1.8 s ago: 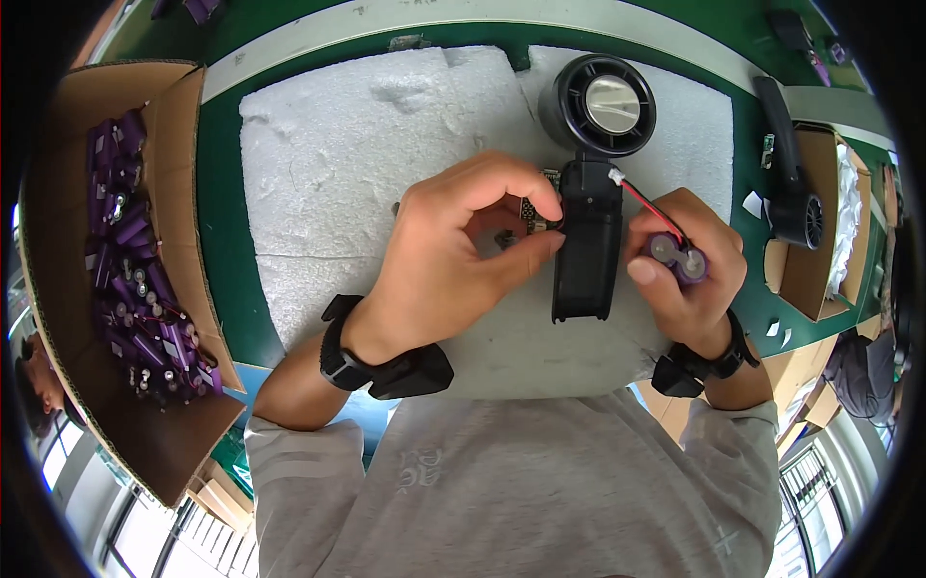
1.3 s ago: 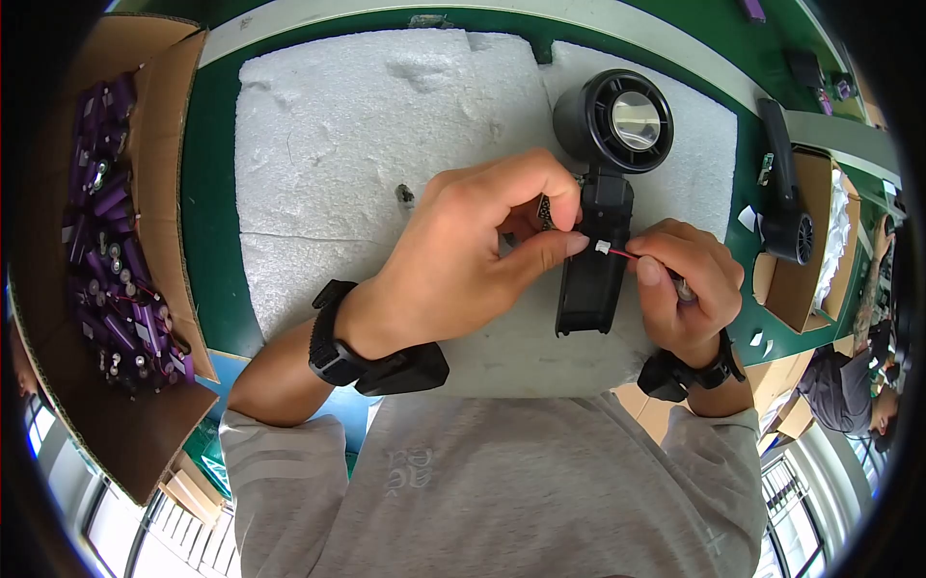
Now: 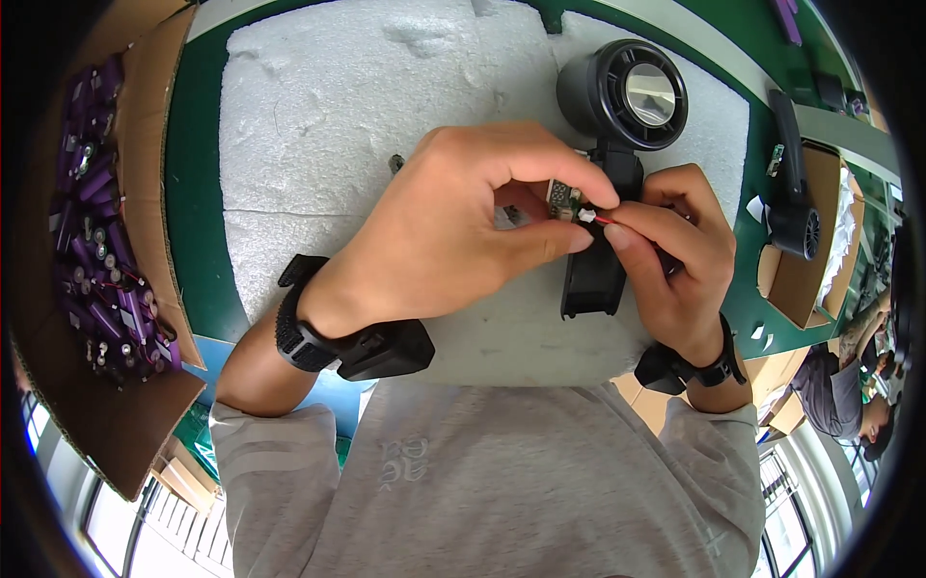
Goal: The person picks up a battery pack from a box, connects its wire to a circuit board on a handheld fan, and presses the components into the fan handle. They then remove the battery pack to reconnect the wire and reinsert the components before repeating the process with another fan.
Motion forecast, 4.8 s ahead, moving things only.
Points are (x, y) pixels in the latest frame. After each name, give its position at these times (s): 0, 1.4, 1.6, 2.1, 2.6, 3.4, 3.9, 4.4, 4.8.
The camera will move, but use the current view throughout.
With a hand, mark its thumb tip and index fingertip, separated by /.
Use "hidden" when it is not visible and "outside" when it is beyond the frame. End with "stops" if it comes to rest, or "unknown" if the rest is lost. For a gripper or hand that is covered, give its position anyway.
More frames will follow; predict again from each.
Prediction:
black handheld fan: (619, 163) (615, 155) (618, 143) (616, 150) (617, 148) (620, 165) (618, 170) (619, 170) (609, 175)
purple battery pack: (667, 257) (665, 243) (661, 241) (657, 231) (672, 233) (677, 234) (670, 244) (667, 238) (670, 248)
small green circuit board: (567, 201) (602, 199) (615, 192) (626, 187) (615, 185) (619, 186) (607, 199) (610, 192) (607, 190)
left hand: (569, 232)/(606, 198) (559, 210)/(621, 177) (563, 201)/(625, 169) (565, 194)/(620, 174) (570, 202)/(618, 166) (569, 198)/(622, 159) (568, 207)/(623, 165) (574, 206)/(613, 161) (581, 206)/(626, 162)
right hand: (603, 227)/(607, 208) (611, 219)/(632, 178) (610, 211)/(635, 161) (606, 204)/(632, 158) (605, 203)/(630, 168) (625, 198)/(639, 169) (623, 210)/(627, 184) (620, 203)/(635, 183) (622, 202)/(636, 189)

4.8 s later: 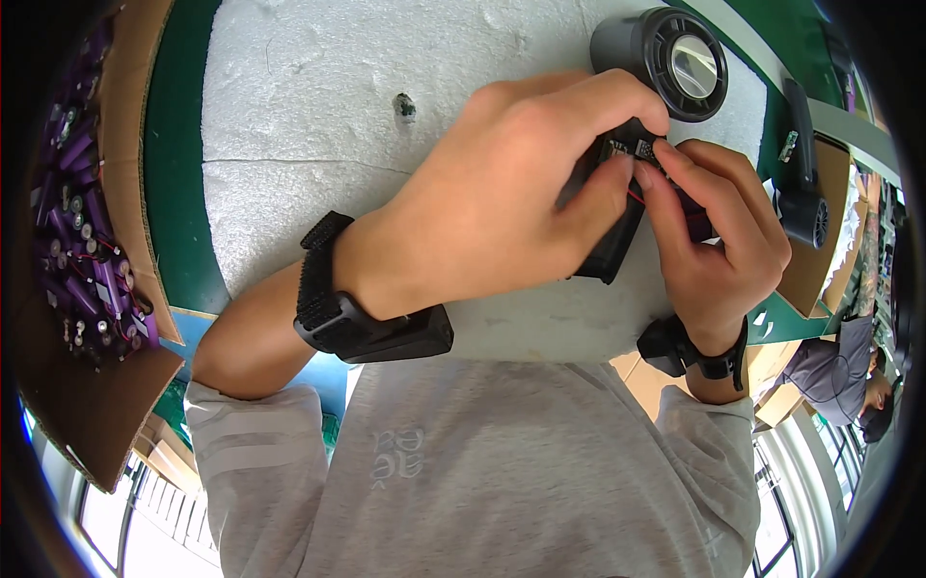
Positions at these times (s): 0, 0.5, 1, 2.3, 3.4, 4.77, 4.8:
black handheld fan: (637, 133) (785, 175) (724, 113) (767, 23) (781, 120) (815, 78) (810, 77)
purple battery pack: (694, 217) (691, 199) (654, 188) (652, 192) (654, 204) (592, 229) (589, 228)
small green circuit board: (632, 150) (619, 141) (605, 131) (611, 144) (596, 136) hidden hidden
left hand: (603, 165)/(657, 120) (592, 162)/(650, 152) (541, 139)/(617, 121) (559, 156)/(624, 130) (535, 147)/(605, 115) (563, 162)/(629, 123) (562, 160)/(629, 121)
right hand: (644, 166)/(663, 151) (639, 167)/(669, 145) (677, 181)/(700, 164) (671, 221)/(681, 209) (649, 209)/(647, 159) (593, 281)/(613, 187) (591, 280)/(611, 188)

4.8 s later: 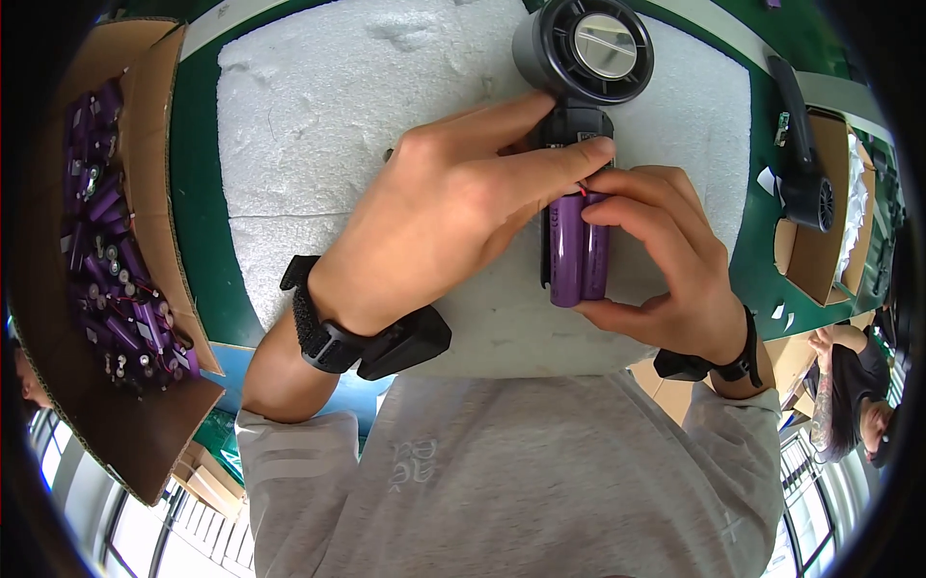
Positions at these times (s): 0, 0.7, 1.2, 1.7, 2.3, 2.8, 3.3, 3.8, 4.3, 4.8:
black handheld fan: (580, 130) (518, 152) (447, 181) (465, 179) (527, 84) (614, 87) hidden hidden hidden hidden
purple battery pack: (577, 249) (588, 229) (611, 222) (611, 221) (586, 238) (560, 228) hidden hidden hidden hidden
black handheld fan: hidden hidden hidden hidden hidden hidden hidden hidden (724, 170) (640, 193)
small green circuit board: hidden hidden hidden (582, 160) (585, 162) (573, 177) hidden hidden hidden hidden
small green circuit board: hidden hidden hidden hidden hidden hidden outside (707, 90) (693, 272) (582, 229)
left hand: (545, 188)/(599, 141) (556, 175)/(594, 139) (566, 176)/(603, 139) (554, 232)/(603, 149) (545, 229)/(597, 138) (548, 228)/(590, 152) (542, 144)/(551, 48) (508, 87)/(498, 18) (140, 66)/(111, 71) (109, 95)/(108, 91)
right hand: (591, 295)/(590, 209) (588, 277)/(607, 249) (582, 269)/(610, 252) (585, 271)/(624, 249) (568, 264)/(601, 211) (563, 281)/(564, 198) unknown

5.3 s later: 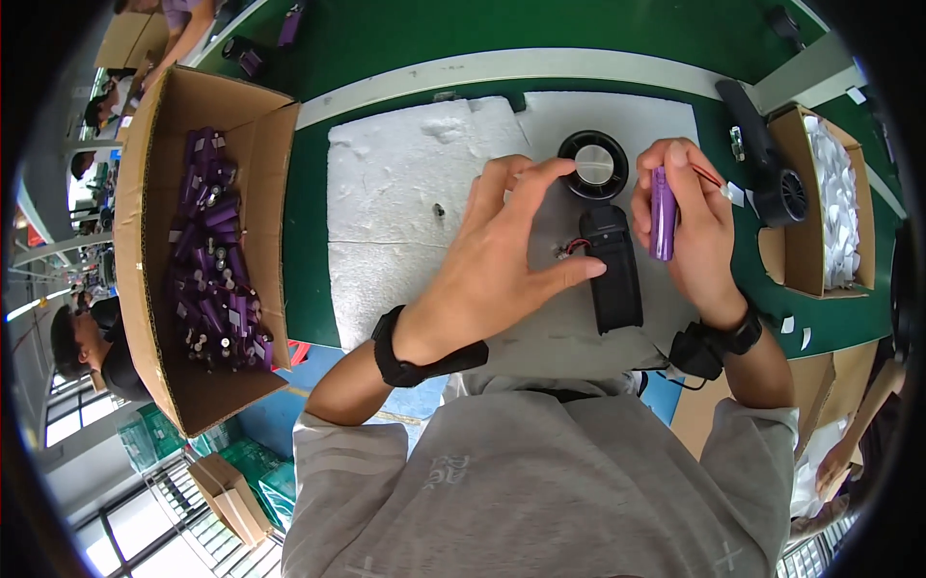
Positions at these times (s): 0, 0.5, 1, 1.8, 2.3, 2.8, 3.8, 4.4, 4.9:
black handheld fan: (605, 227) (594, 191) (609, 193) (599, 194) (596, 191) stops
purple battery pack: (663, 212) (663, 189) (645, 238) (634, 251) (635, 220) (649, 202) (646, 242) (643, 245) (639, 232)
small green circuit board: (561, 251) (560, 209) (562, 209) (567, 209) (558, 203) (570, 213) (562, 200) (573, 193) (595, 207)
left hand: (583, 266)/(572, 147) (565, 220)/(563, 135) (568, 231)/(588, 208) (536, 227)/(565, 215) (553, 239)/(561, 222) (580, 247)/(578, 226) (562, 231)/(580, 184) (562, 228)/(577, 177) (563, 227)/(591, 185)
right hand: (664, 151)/(631, 150) (621, 185)/(630, 147) (604, 233)/(608, 213) (602, 242)/(596, 227) (635, 231)/(597, 206) (626, 216)/(596, 185) (598, 236)/(599, 222) (597, 239)/(601, 227) (604, 220)/(603, 181)

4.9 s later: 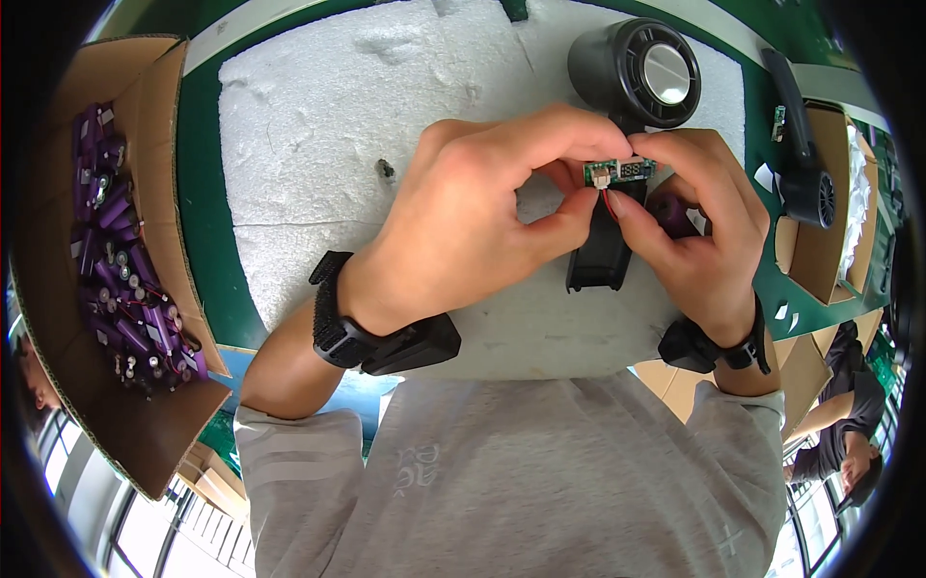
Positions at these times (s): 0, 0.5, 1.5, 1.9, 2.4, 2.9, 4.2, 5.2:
black handheld fan: (622, 142) (612, 133) (611, 150) (609, 151) (603, 152) (623, 153) (591, 118) (573, 101)
purple battery pack: (676, 217) (681, 207) (663, 235) (679, 209) (678, 203) (677, 214) (659, 169) (667, 165)
small green circuit board: (618, 172) (623, 160) (614, 169) (617, 167) (611, 161) (621, 181) (585, 140) (591, 134)
left hand: (565, 192)/(618, 140) (561, 174)/(606, 140) (567, 190)/(611, 131) (581, 187)/(611, 133) (573, 188)/(604, 133) (574, 182)/(621, 164) (540, 166)/(591, 132) (536, 161)/(585, 124)
right hand: (621, 185)/(638, 139) (622, 182)/(642, 132) (628, 179)/(633, 147) (631, 176)/(632, 148) (635, 169)/(640, 144) (640, 224)/(646, 156) (682, 192)/(683, 177) (726, 172)/(727, 91)

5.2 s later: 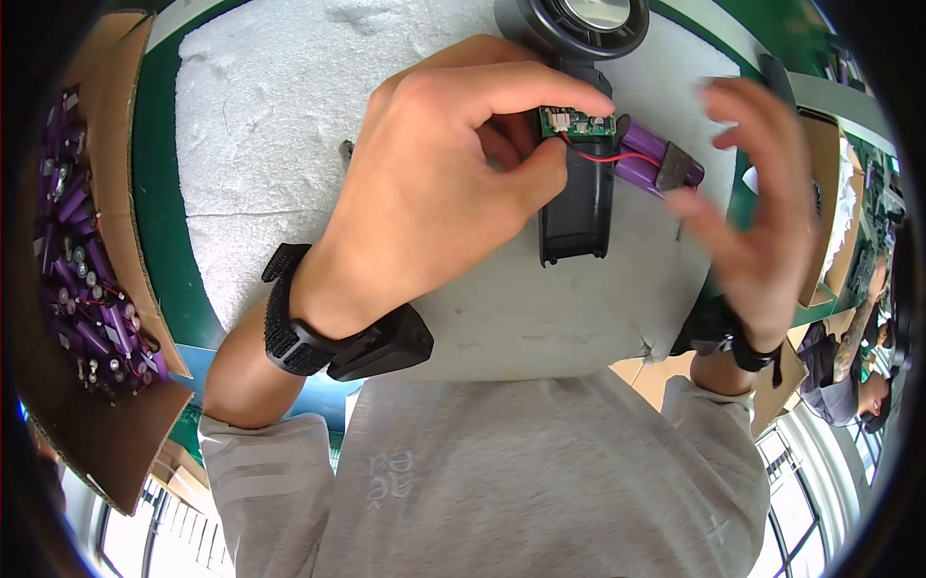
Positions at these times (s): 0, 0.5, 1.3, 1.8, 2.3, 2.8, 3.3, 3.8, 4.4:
black handheld fan: (579, 84) (578, 89) (579, 102) (581, 99) (581, 103) (567, 112) (562, 98) hidden hidden
purple battery pack: (658, 160) (654, 260) (650, 262) (586, 226) (586, 215) (569, 216) (565, 195) outside outside
left hand: (517, 149)/(573, 112) (528, 146)/(585, 108) (551, 163)/(593, 115) (519, 154)/(588, 112) (528, 153)/(590, 117) (542, 188)/(587, 116) (546, 180)/(592, 101) outside (87, 153)/(77, 142)
right hand: (719, 172)/(729, 90) (655, 280)/(636, 132) (666, 356)/(638, 176) (598, 269)/(592, 184) (599, 264)/(591, 202) (574, 261)/(570, 159) (565, 246)/(567, 145) (747, 56)/(770, 17) unknown

